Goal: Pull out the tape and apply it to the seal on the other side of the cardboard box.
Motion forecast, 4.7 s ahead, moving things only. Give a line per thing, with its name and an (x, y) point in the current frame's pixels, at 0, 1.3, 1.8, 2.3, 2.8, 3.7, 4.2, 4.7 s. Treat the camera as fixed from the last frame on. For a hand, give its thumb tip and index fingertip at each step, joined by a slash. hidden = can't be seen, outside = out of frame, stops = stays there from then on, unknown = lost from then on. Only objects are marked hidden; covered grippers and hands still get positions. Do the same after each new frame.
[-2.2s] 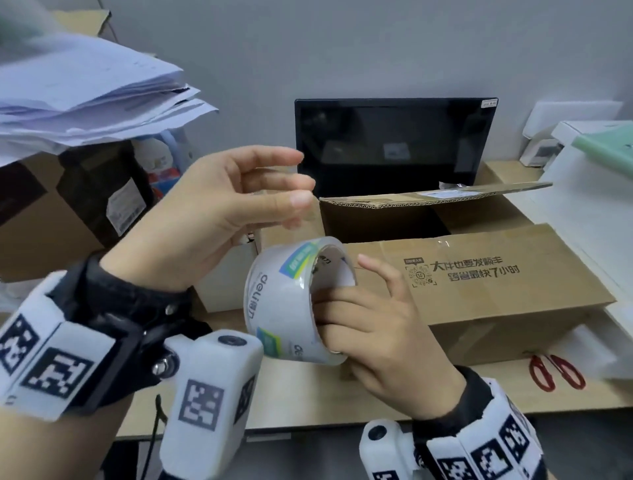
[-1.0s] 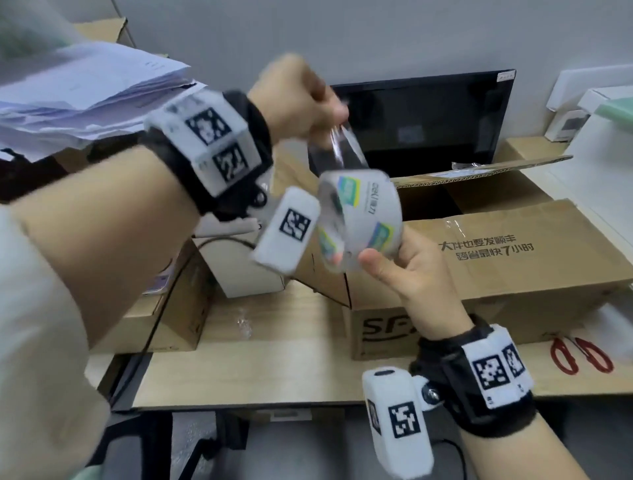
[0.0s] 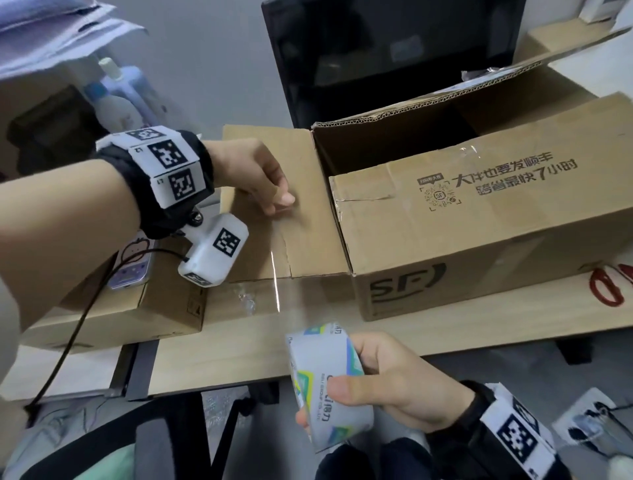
roll of clear packing tape: (329, 386) (300, 375) (300, 373) (298, 373) (306, 349) (312, 248) (300, 219) (286, 211)
large brown SF cardboard box: (475, 198) (475, 198) (475, 198) (475, 198) (400, 210) (427, 200) (431, 195) (431, 195)
left hand: (294, 202)/(284, 200) (289, 217)/(281, 201) (288, 217)/(272, 175) (279, 265)/(302, 229) (185, 254)/(239, 212) (343, 172)/(321, 99) (279, 216)/(285, 189) (272, 249)/(294, 178)
right hand: (315, 383)/(297, 368) (289, 393)/(276, 374) (290, 393)/(279, 382) (289, 392)/(280, 378) (298, 355)/(294, 357) (333, 231)/(308, 223) (332, 216)/(289, 221) (350, 247)/(371, 246)

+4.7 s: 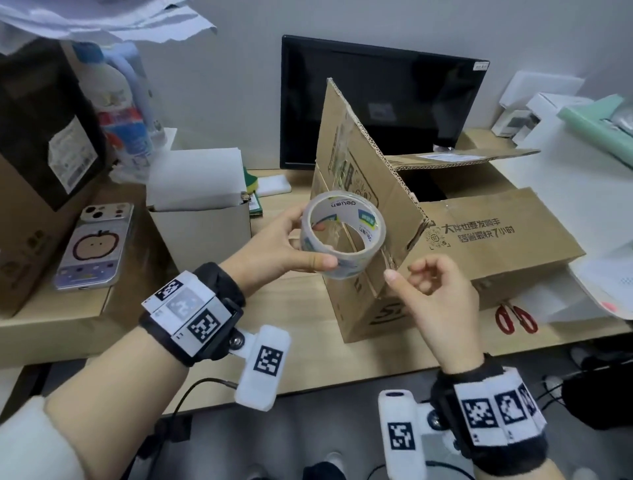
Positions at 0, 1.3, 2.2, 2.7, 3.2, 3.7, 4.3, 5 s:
roll of clear packing tape: (342, 234) (363, 233) (377, 224) (426, 216) (420, 217) (414, 209) (396, 195) (411, 191)
large brown SF cardboard box: (450, 242) (466, 236) (474, 218) (531, 217) (495, 219) (489, 224) (482, 222) (477, 218)
left hand: (346, 267)/(337, 204) (372, 273)/(357, 197) (398, 252)/(362, 190) (460, 217)/(415, 177) (441, 284)/(385, 218) (433, 289)/(382, 219) (410, 253)/(378, 220) (424, 261)/(381, 217)
right hand: (381, 273)/(401, 274) (419, 188)/(421, 153) (447, 182)/(402, 191) (474, 208)/(465, 214) (423, 248)/(412, 242) (422, 238)/(415, 238) (402, 223)/(397, 215) (415, 201)/(412, 192)

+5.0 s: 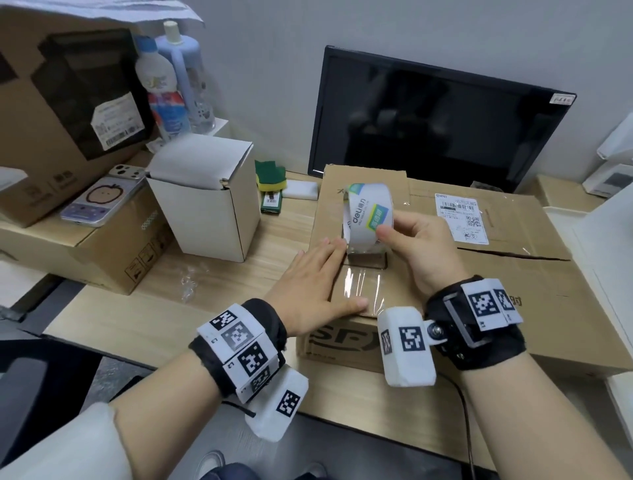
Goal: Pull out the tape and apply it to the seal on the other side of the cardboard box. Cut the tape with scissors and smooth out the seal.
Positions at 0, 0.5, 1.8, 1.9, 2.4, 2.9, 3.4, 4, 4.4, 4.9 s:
roll of clear packing tape: (368, 215) (369, 209) (359, 211) (359, 211) (360, 210) (364, 210) (365, 211) (365, 210) (365, 209) (361, 199)
red-handled scissors: hidden hidden (518, 412) (516, 416) (519, 428) (513, 423) (497, 435) (494, 437) (501, 356) (454, 286)
large brown SF cardboard box: (465, 272) (463, 272) (441, 280) stops
left hand: (367, 298)/(345, 238) (356, 282)/(343, 240) (356, 247)/(354, 229) (356, 247)/(354, 230) (357, 246)/(355, 227) (360, 245)/(360, 228) (360, 244)/(358, 224) (360, 243)/(360, 220) (362, 243)/(362, 223) (361, 233)/(352, 212)
right hand: (373, 228)/(365, 215) (366, 232)/(365, 217) (503, 420)/(516, 409) (506, 426)/(515, 411) (509, 430)/(524, 432) (478, 432)/(505, 436) (466, 436)/(486, 433) (474, 442)/(497, 443) (440, 358)/(480, 332) (448, 335)/(459, 287)

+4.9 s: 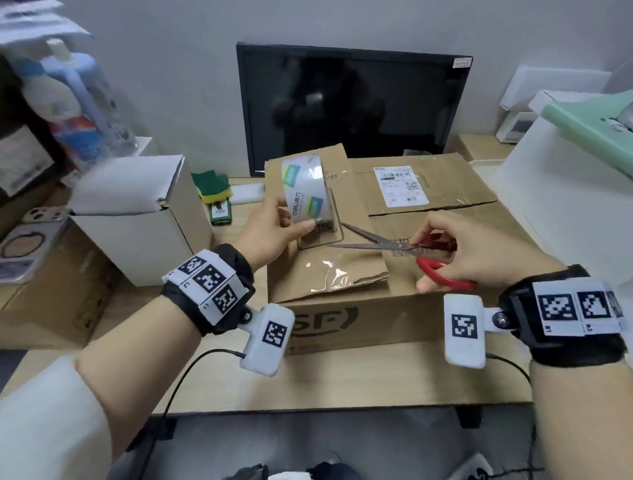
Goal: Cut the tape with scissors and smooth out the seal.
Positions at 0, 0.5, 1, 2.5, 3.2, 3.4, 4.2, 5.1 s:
roll of clear packing tape: (306, 188) (303, 193) (298, 187) (298, 180) (284, 174) (277, 174) (263, 182) (209, 197)
red-handled scissors: (405, 248) (399, 225) (383, 214) (446, 217) (454, 219) (454, 219) (454, 219) (443, 191)
left hand: (313, 221)/(301, 203) (312, 218)/(312, 207) (305, 220)/(310, 202) (308, 211)/(309, 193) (305, 199)/(307, 190) (297, 195)/(300, 187) (284, 208)/(286, 196) (220, 227)/(222, 217)
right hand: (412, 294)/(411, 249) (413, 256)/(402, 229) (398, 247)/(385, 216) (452, 224)/(453, 216) (317, 256)/(311, 231) (318, 255)/(312, 228) (307, 251)/(296, 224) (450, 199)/(450, 182)

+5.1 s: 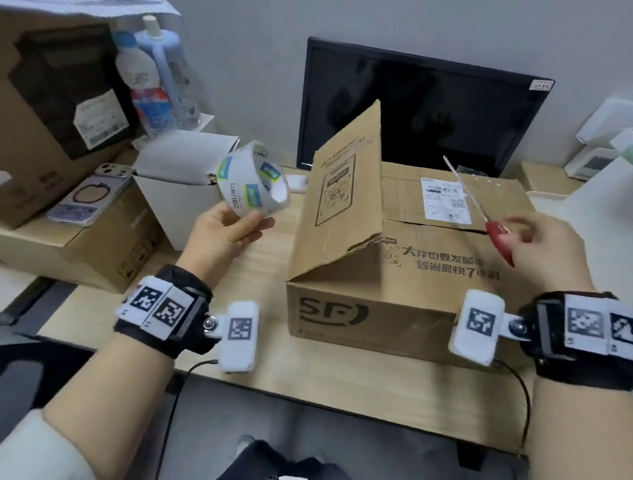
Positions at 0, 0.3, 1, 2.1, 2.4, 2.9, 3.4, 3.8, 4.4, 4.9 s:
roll of clear packing tape: (252, 181) (186, 253) (232, 310) stops
red-handled scissors: (487, 218) (279, 156) (258, 312) (261, 326) stops
large brown SF cardboard box: (420, 257) (420, 257) (420, 257) (420, 257) (422, 254) (402, 257) (399, 260) (397, 253) (381, 253) (394, 255)
left hand: (257, 211)/(260, 202) (173, 283)/(174, 279) (180, 315)/(203, 270) (307, 282)/(306, 200) (292, 234)/(291, 226) (266, 228)/(264, 198) (355, 266)/(367, 240) (351, 296)/(367, 228) (207, 181)/(186, 138) (238, 142)/(250, 126)
right hand: (492, 228)/(496, 210) (279, 179)/(259, 158) (260, 322)/(263, 326) (326, 265)/(311, 263) (345, 250)/(328, 250) (342, 262)/(328, 241) (414, 243)/(407, 217) (387, 254)/(393, 227) (358, 236)/(382, 217) (373, 219)/(412, 198)

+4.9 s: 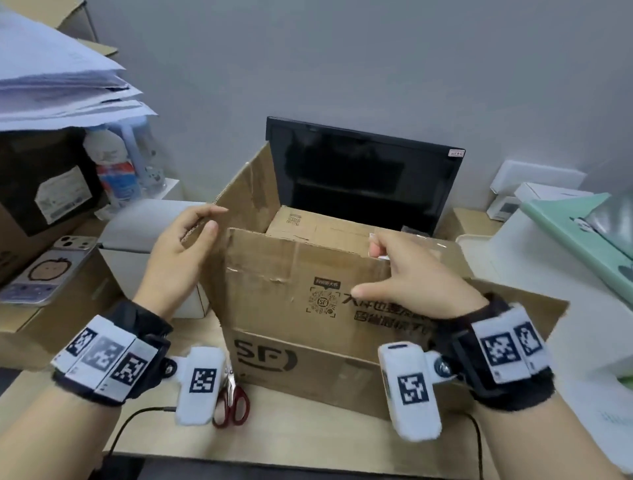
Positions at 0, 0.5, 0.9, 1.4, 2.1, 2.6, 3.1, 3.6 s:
large brown SF cardboard box: (361, 302) (359, 305) (366, 328) (361, 328) (354, 319) (349, 303) (359, 329) (370, 307)
left hand: (216, 221)/(227, 209) (264, 311)/(297, 261) (254, 438)/(315, 346) (293, 406)/(329, 331) (274, 287)/(281, 270) (260, 290)/(260, 219) (226, 332)/(281, 336) (254, 292)/(263, 293)
right hand: (339, 283)/(369, 263) (389, 330)/(392, 309) (381, 464)/(392, 463) (353, 276)/(354, 284) (370, 253)/(364, 256) (383, 167)/(381, 168) (382, 173)/(383, 162) (390, 84)/(378, 73)

